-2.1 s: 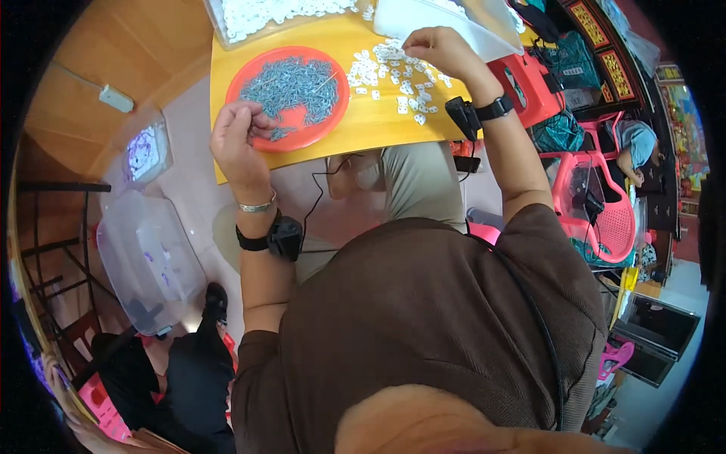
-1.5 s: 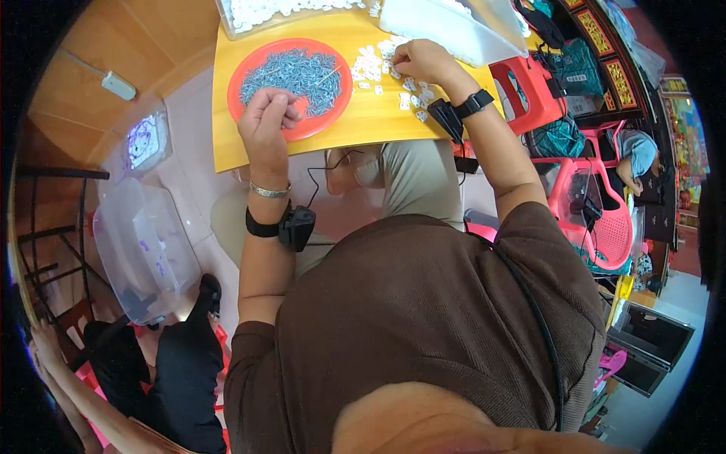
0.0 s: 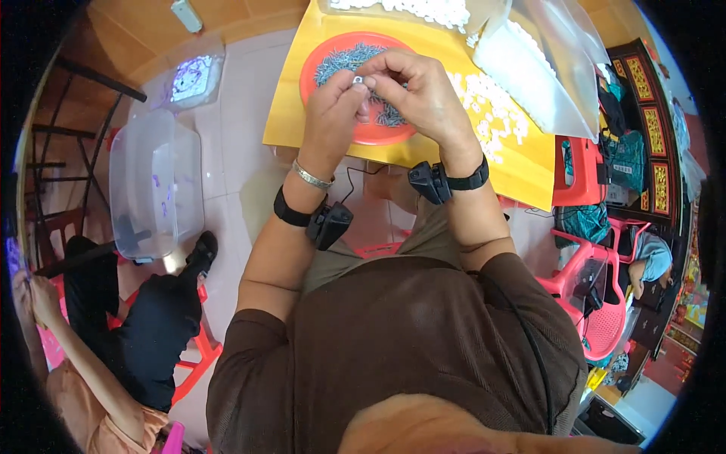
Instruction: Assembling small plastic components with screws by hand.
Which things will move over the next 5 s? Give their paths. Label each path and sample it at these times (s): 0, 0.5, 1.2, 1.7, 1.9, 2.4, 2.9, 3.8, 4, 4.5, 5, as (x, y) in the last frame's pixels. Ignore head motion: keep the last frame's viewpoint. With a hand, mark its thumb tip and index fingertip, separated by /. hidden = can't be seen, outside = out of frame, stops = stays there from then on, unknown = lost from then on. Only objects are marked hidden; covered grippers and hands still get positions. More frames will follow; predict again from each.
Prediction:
small white plastic clip half: (357, 81) (354, 82) (348, 82) (363, 87) (367, 87) (372, 90) (374, 93) (376, 92) (377, 91) (372, 94) (364, 81)
left hand: (361, 86)/(367, 94) (353, 88)/(361, 98) (346, 86)/(353, 95) (363, 90)/(366, 99) (367, 91)/(368, 101) (371, 94)/(367, 105) (374, 98)/(369, 110) (373, 96)/(370, 110) (374, 97)/(371, 110) (369, 97)/(369, 110) (361, 83)/(367, 95)
right hand: (372, 81)/(365, 75) (385, 83)/(383, 76) (379, 82)/(382, 80) (388, 77)/(380, 75) (379, 80)/(372, 81) (385, 81)/(381, 86) (382, 87)/(385, 92) (388, 83)/(382, 84) (388, 83)/(382, 83) (379, 86)/(381, 88) (501, 140)/(509, 127)

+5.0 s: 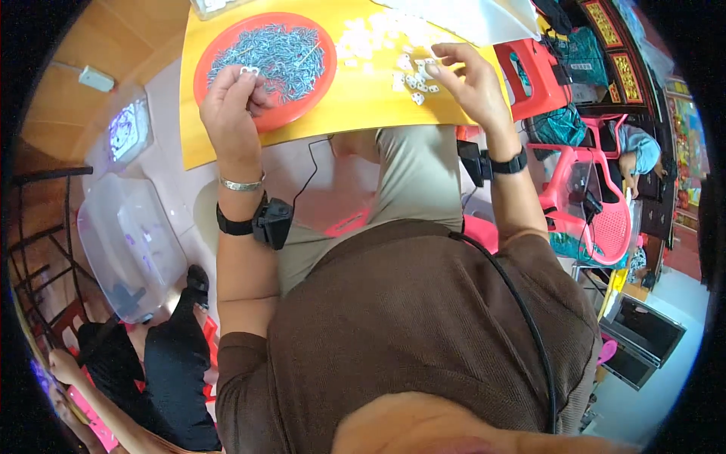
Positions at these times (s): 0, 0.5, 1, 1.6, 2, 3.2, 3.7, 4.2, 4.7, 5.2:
small white plastic clip half: (250, 70) (258, 73) (262, 68) (264, 69) (266, 69) (265, 5) (272, 15) (258, 17) (275, 22) (279, 27)
small white two-hole plastic piece: hidden hidden hidden hidden hidden (285, 3) (286, 2) (276, 23) (287, 4) (286, 10)
pile of small white plastic pieces: (391, 48) (398, 42) (428, 14) stops
right hand: (427, 68)/(433, 53) (391, 90)/(395, 52) (406, 30)/(402, 18) (404, 23)/(406, 18) (394, 24)/(397, 16) (294, 11)/(286, 1) outside (286, 24)/(275, 18) (295, 5)/(284, 3) (297, 6)/(287, 4)

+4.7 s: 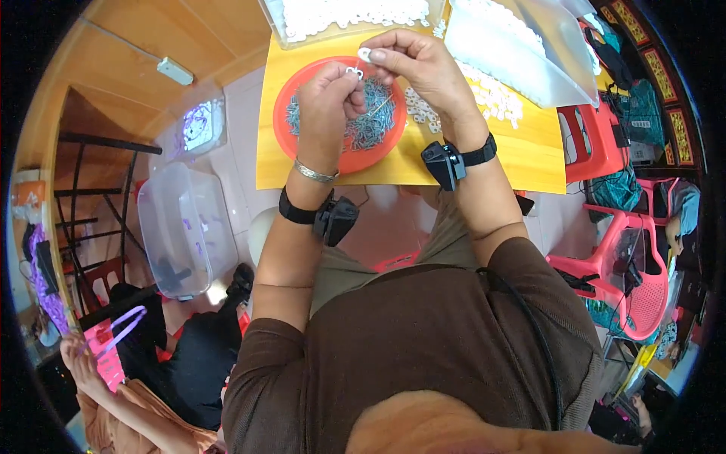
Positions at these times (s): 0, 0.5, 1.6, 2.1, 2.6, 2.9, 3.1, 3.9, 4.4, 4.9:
small white plastic clip half: (354, 72) (357, 76) (355, 77) (350, 77) (354, 83) (355, 87) (348, 84) (345, 86) (343, 88) (337, 77)
small white two-hole plastic piece: (365, 54) (364, 60) (357, 62) (352, 69) (358, 74) (355, 77) (348, 76) (345, 79) (344, 79) (333, 68)
left hand: (349, 73)/(360, 86) (355, 78)/(361, 91) (353, 82)/(360, 92) (345, 77)/(356, 90) (343, 76)/(363, 90) (341, 77)/(358, 92) (333, 74)/(350, 89) (331, 74)/(346, 87) (328, 72)/(342, 84) (323, 70)/(336, 83)
right hand: (373, 57)/(363, 52) (374, 59)/(366, 54) (368, 58)/(360, 54) (359, 81)/(350, 65) (363, 88)/(354, 70) (355, 95)/(347, 75) (348, 93)/(341, 69) (345, 93)/(338, 72) (340, 97)/(337, 73) (342, 87)/(351, 73)

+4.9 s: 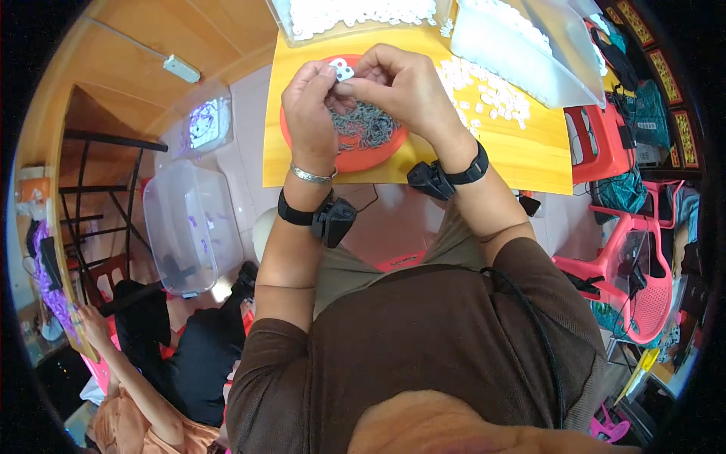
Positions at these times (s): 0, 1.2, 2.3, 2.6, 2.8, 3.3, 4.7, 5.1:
small white plastic clip half: (344, 75) (353, 83) (356, 82) (357, 82) (359, 82) (355, 86) hidden hidden
small white two-hole plastic piece: (340, 66) (352, 75) (355, 75) (356, 75) (358, 76) (355, 81) hidden hidden
left hand: (330, 68)/(343, 81) (341, 71)/(353, 85) (339, 70)/(355, 82) (339, 71)/(353, 84) (344, 74)/(355, 89) (344, 77)/(356, 90) (306, 65)/(321, 79) (328, 66)/(342, 80)
right hand: (349, 84)/(357, 71) (350, 95)/(347, 68) (355, 93)/(351, 73) (357, 92)/(348, 71) (358, 90)/(350, 72) (355, 92)/(357, 74) (429, 69)/(432, 65) (389, 60)/(386, 56)

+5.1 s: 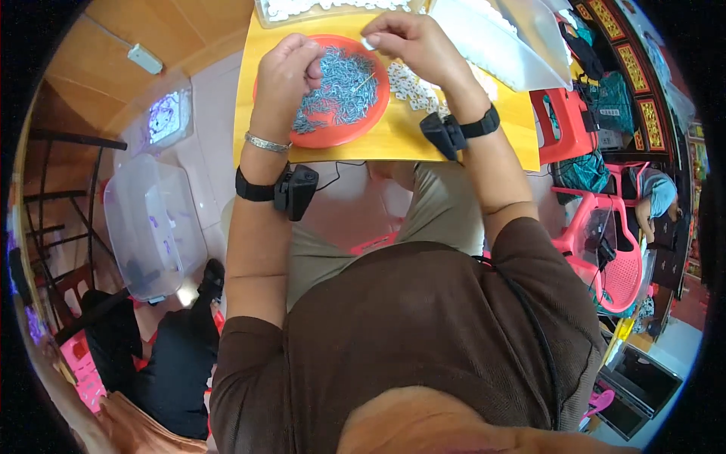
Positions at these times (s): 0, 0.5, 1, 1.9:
small white plastic piece: (369, 43) (341, 62) (334, 62) (301, 48)
left hand: (310, 42)/(322, 57) (329, 52)/(340, 70) (324, 58)/(337, 68) (293, 44)/(298, 58)
right hand: (370, 40)/(366, 37) (343, 47)/(338, 51) (338, 64)/(329, 55) (334, 106)/(335, 98)

